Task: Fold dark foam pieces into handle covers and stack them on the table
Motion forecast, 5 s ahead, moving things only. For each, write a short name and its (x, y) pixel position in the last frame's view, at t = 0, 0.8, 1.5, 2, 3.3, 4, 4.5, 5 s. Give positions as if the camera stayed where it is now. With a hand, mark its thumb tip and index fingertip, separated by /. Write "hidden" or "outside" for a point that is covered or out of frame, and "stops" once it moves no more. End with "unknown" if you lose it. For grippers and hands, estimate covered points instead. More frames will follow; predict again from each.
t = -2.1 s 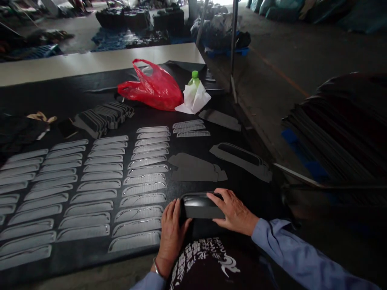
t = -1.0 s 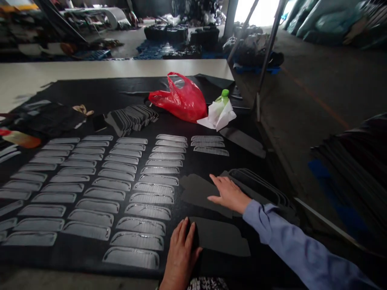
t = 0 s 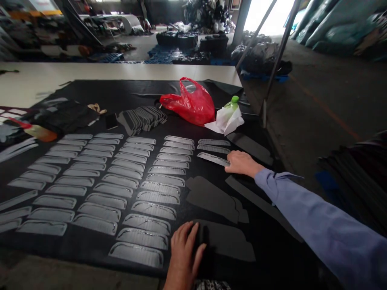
glue-backed black strip: (213, 159) (216, 247) (207, 233) (207, 230) (214, 231) stops
left hand: (199, 245)/(198, 226) (199, 258)/(207, 240) (190, 249)/(194, 237) (192, 245)/(196, 228) (195, 245)/(201, 230) (196, 245)/(202, 232) (201, 250)/(207, 232) (200, 249)/(207, 232)
right hand: (227, 167)/(229, 162) (214, 276)/(207, 257) (223, 241)/(217, 228) (220, 238)/(215, 226) (231, 240)/(229, 228) (240, 241)/(243, 241) (242, 239)/(244, 241) (243, 237)/(244, 241)

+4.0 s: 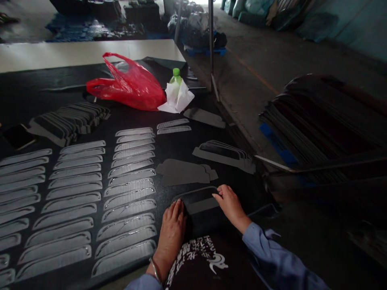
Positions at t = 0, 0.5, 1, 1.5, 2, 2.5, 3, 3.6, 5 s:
glue-backed black strip: (197, 196) (196, 196) (196, 196) (197, 197) (193, 199) (192, 197) (199, 195) (189, 200) (199, 201)
dark gray foam piece: (199, 202) (199, 202) (199, 202) (199, 202) (199, 202) (199, 202) (199, 202) (191, 207) (201, 208)
left hand: (181, 216)/(184, 203) (187, 216)/(188, 201) (186, 216)/(188, 201) (186, 215)/(188, 201) (186, 215)/(188, 201) (186, 214)/(188, 200) (185, 217)/(185, 200) (181, 215)/(169, 199) (183, 210)/(181, 211)
right hand: (215, 194)/(217, 193) (217, 192)/(218, 193) (217, 190)/(218, 192) (218, 190)/(218, 192) (181, 183)/(176, 173) (192, 181)/(188, 170) (221, 187)/(218, 177) (208, 212)/(199, 193) (217, 192)/(225, 197)

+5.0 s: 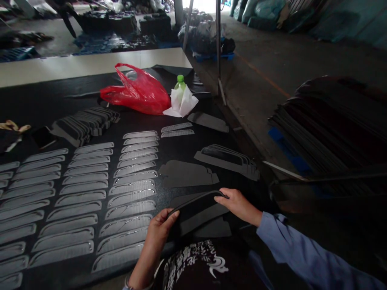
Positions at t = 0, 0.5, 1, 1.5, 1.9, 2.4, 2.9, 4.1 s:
glue-backed black strip: (197, 205) (196, 206) (197, 201) (213, 166) (216, 163) stops
dark gray foam piece: (200, 213) (199, 214) (200, 210) (213, 174) (214, 169) stops
stack of dark gray foam pieces: (187, 175) (187, 175) (187, 175) (187, 175) (187, 175) (187, 175) (186, 177) (193, 211)
left hand: (180, 213)/(178, 215) (179, 213)/(178, 214) (179, 213)/(181, 214) (183, 176)/(180, 173) (189, 207)/(185, 196) (195, 231)/(192, 203) (196, 222)/(188, 198) (186, 228)/(184, 199)
right hand: (215, 198)/(224, 204) (214, 195)/(222, 201) (213, 193)/(220, 199) (232, 166)/(233, 174) (211, 174)/(208, 167) (192, 187)/(187, 169) (192, 189)/(188, 169) (206, 219)/(193, 200)

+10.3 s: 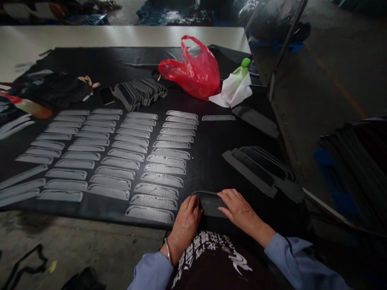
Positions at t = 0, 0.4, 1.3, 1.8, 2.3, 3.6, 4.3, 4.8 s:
left hand: (200, 209)/(201, 199) (200, 209)/(204, 198) (200, 209)/(204, 198) (201, 209)/(204, 199) (200, 209)/(204, 198) (197, 212)/(210, 200) (199, 212)/(203, 201) (199, 212)/(201, 197)
right hand: (222, 207)/(217, 196) (222, 207)/(217, 195) (243, 206)/(242, 206) (241, 205)/(243, 208) (243, 204)/(243, 208) (243, 203)/(244, 207) (206, 182)/(206, 171) (206, 181)/(207, 172)

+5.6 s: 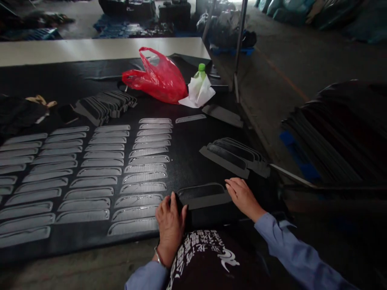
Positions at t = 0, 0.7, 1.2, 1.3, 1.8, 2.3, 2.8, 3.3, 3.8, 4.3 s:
glue-backed black strip: (201, 192) (200, 194) (204, 196) (205, 195) (206, 192) (204, 187) (203, 182) (207, 174) (212, 166) (215, 163)
dark gray foam piece: (203, 198) (204, 200) (207, 205) (207, 205) (208, 202) (206, 198) (207, 194) (209, 184) (213, 177) (214, 174)
left hand: (183, 205)/(175, 194) (180, 205)/(175, 195) (184, 204)/(184, 208) (184, 204)/(183, 207) (186, 200)/(185, 200) (186, 194)/(185, 196) (184, 190)/(184, 193) (192, 176)/(190, 180) (196, 165)/(195, 170) (200, 161)/(198, 167)
right hand: (227, 186)/(224, 182) (223, 192)/(222, 190) (229, 190)/(229, 193) (230, 189)/(229, 192) (229, 184)/(229, 189) (224, 178)/(224, 183) (220, 174)/(221, 178) (224, 167)/(224, 173) (228, 162)/(228, 167) (230, 160)/(230, 166)

